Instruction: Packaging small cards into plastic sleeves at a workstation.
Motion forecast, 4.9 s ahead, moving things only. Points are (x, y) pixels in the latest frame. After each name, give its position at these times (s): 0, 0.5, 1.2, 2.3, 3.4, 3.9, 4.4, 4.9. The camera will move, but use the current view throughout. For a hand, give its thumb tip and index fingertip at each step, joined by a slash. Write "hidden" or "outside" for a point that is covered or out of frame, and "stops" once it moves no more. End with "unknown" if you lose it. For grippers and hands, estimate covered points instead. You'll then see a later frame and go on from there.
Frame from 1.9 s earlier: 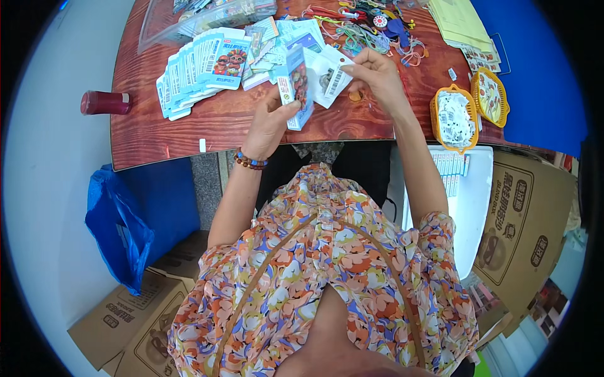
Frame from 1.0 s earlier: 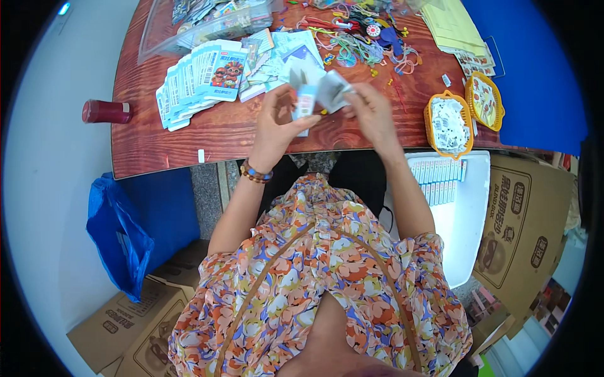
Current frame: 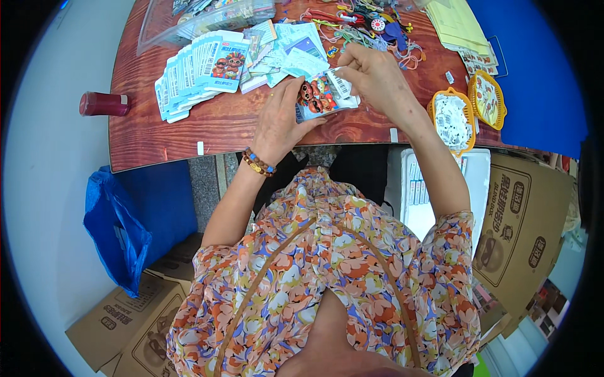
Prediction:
blue cartoon card box: (318, 97) (312, 94) (306, 103) (324, 94) (339, 98) (375, 127) (380, 127) (399, 120)
small white sachet: hidden hidden hidden hidden hidden hidden (463, 120) (439, 119)
left hand: (319, 119)/(303, 77) (316, 116)/(297, 78) (313, 123)/(290, 86) (332, 116)/(308, 77) (345, 121)/(327, 82) (370, 152)/(366, 106) (374, 150)/(372, 106) (389, 140)/(391, 100)
right hand: (341, 69)/(343, 70) (333, 86)/(325, 81) (389, 31)/(392, 31) (347, 88)/(338, 84) (385, 93)/(374, 83) (445, 119)/(451, 118) (466, 116)/(464, 117) (445, 118)/(442, 118)

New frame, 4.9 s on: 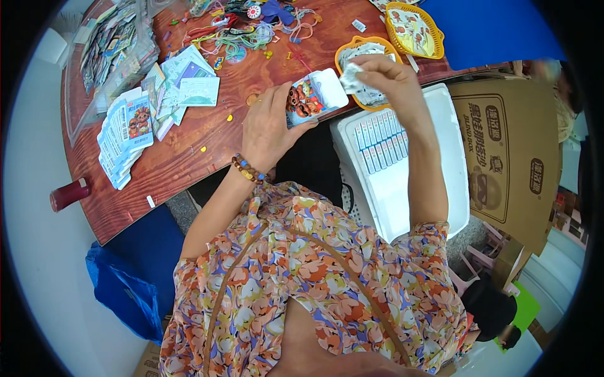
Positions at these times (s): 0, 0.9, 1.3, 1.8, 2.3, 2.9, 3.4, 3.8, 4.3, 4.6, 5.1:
blue cartoon card box: (309, 99) (294, 99) (279, 109) (272, 110) (272, 107) (274, 104) (260, 103) (247, 95) (252, 114) (249, 124) (255, 133)
left hand: (309, 124)/(289, 84) (301, 124)/(276, 84) (290, 134)/(262, 95) (284, 133)/(254, 96) (284, 132)/(255, 96) (287, 128)/(257, 93) (278, 123)/(240, 93) (269, 112)/(229, 90) (249, 113)/(230, 93) (233, 120)/(218, 101) (247, 133)/(241, 115)
right hand: (358, 74)/(356, 75) (378, 35)/(371, 27) (397, 16)/(409, 20) (418, 19)/(419, 24) (415, 22)/(417, 24) (431, 21)/(434, 21) (277, 90)/(283, 87) (275, 95)/(273, 74) (266, 102)/(257, 87) (263, 106)/(259, 96) (267, 114)/(260, 106)

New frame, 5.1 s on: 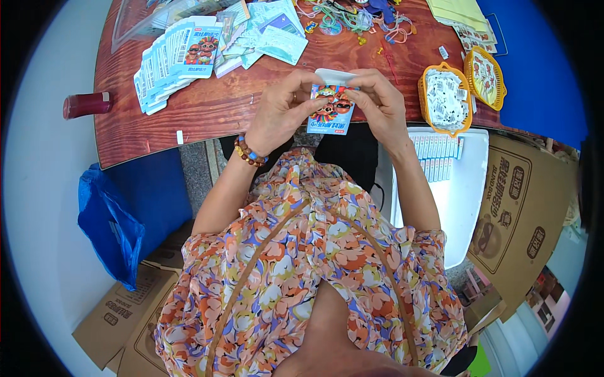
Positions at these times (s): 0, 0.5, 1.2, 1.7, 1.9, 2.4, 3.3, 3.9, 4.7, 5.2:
blue cartoon card box: (331, 107) (334, 119) (332, 124) (342, 125) (343, 127) (345, 129) (413, 168) hidden hidden hidden
blue cartoon card box: (199, 50) (199, 50) (199, 50) (199, 50) (199, 50) (199, 50) (199, 50) (199, 50) (203, 55) (265, 80)
left hand: (323, 104)/(323, 85) (326, 111)/(323, 86) (331, 117)/(316, 89) (334, 115)/(334, 86) (335, 118)/(336, 88) (338, 126)/(339, 92) (364, 156)/(370, 127) (298, 139)/(300, 117) (200, 63)/(176, 62) (252, 90)/(237, 77)
right hand: (350, 95)/(346, 85) (351, 95)/(341, 86) (355, 110)/(344, 97) (365, 117)/(360, 97) (369, 116)/(361, 99) (366, 121)/(357, 107) (426, 168)/(422, 158) (445, 161)/(446, 161) (493, 127)/(499, 114) (288, 57)/(278, 48)

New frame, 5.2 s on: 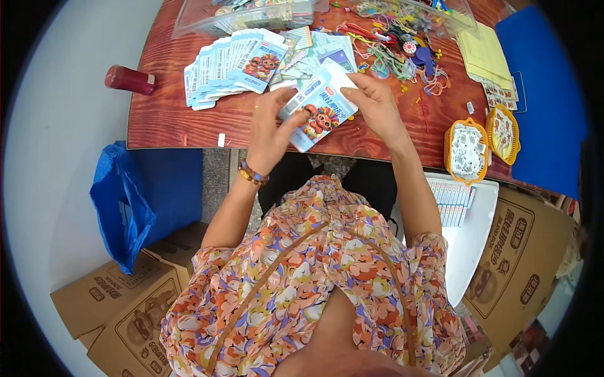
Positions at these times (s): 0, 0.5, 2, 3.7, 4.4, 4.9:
blue cartoon card box: (319, 108) (335, 108) (356, 156) (354, 179) (356, 186) (359, 172)
left hand: (304, 114)/(291, 98) (340, 131)/(320, 90) (349, 159)/(349, 123) (350, 180)/(356, 148) (353, 184)/(361, 156) (357, 153)/(364, 132)
right hand: (341, 92)/(333, 81) (376, 106)/(378, 93) (376, 121)/(373, 123) (370, 164)/(363, 150) (377, 169)/(372, 158) (381, 150)/(374, 139)

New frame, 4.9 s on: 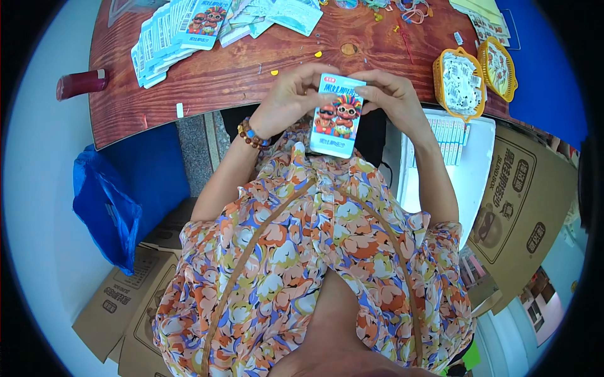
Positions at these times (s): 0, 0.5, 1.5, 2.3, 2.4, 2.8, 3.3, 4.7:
blue cartoon card box: (337, 115) (315, 55) (277, 50) (305, 48) (305, 47) (308, 44) (293, 48) (313, 46)
pale blue-green card packet: (294, 14) (294, 14) (325, 8) (328, 41) (321, 38) hidden hidden hidden
left hand: (331, 94)/(337, 70) (325, 83)/(287, 30) (284, 73)/(256, 34) (305, 71)/(288, 26) (306, 69)/(288, 25) (304, 68)/(283, 24) (297, 73)/(271, 31) (312, 71)/(292, 28)
right hand: (361, 88)/(351, 76) (319, 66)/(303, 62) (355, 5)/(352, 2) (321, 19)/(323, 19) (320, 21)/(318, 18) (322, 40)/(313, 30) (347, 18)/(355, 14) (334, 26)/(334, 23)

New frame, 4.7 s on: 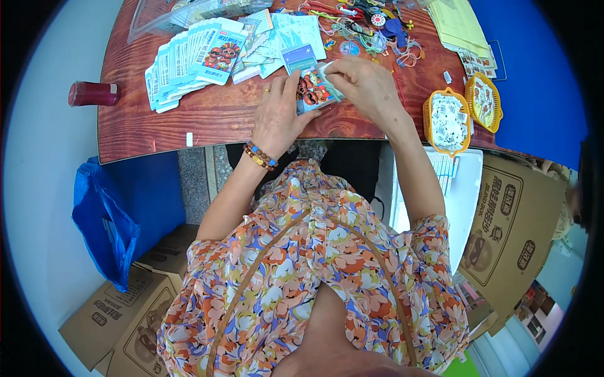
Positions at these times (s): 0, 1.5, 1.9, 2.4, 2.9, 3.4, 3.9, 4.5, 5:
blue cartoon card box: (315, 89) (322, 89) (327, 91) (330, 91) (331, 96) (354, 110) (384, 114) (390, 109) (392, 108)
round blue disc: (349, 49) (348, 73) hidden hidden hidden hidden hidden hidden hidden
small white sachet: hidden hidden hidden hidden hidden hidden (445, 113) (407, 101) hidden
left hand: (313, 112)/(298, 71) (323, 114)/(304, 71) (327, 115)/(311, 72) (329, 115)/(314, 72) (332, 119)/(320, 74) (350, 133)/(345, 84) (373, 135)/(377, 89) (377, 129)/(387, 86) (380, 127)/(383, 83)
right hand: (336, 71)/(335, 68) (357, 69)/(355, 69) (342, 84)/(344, 77) (350, 91)/(342, 82) (425, 96)/(419, 85) (440, 111)/(445, 110) (443, 115)/(450, 101) (411, 112)/(413, 85) (418, 107)/(415, 97)

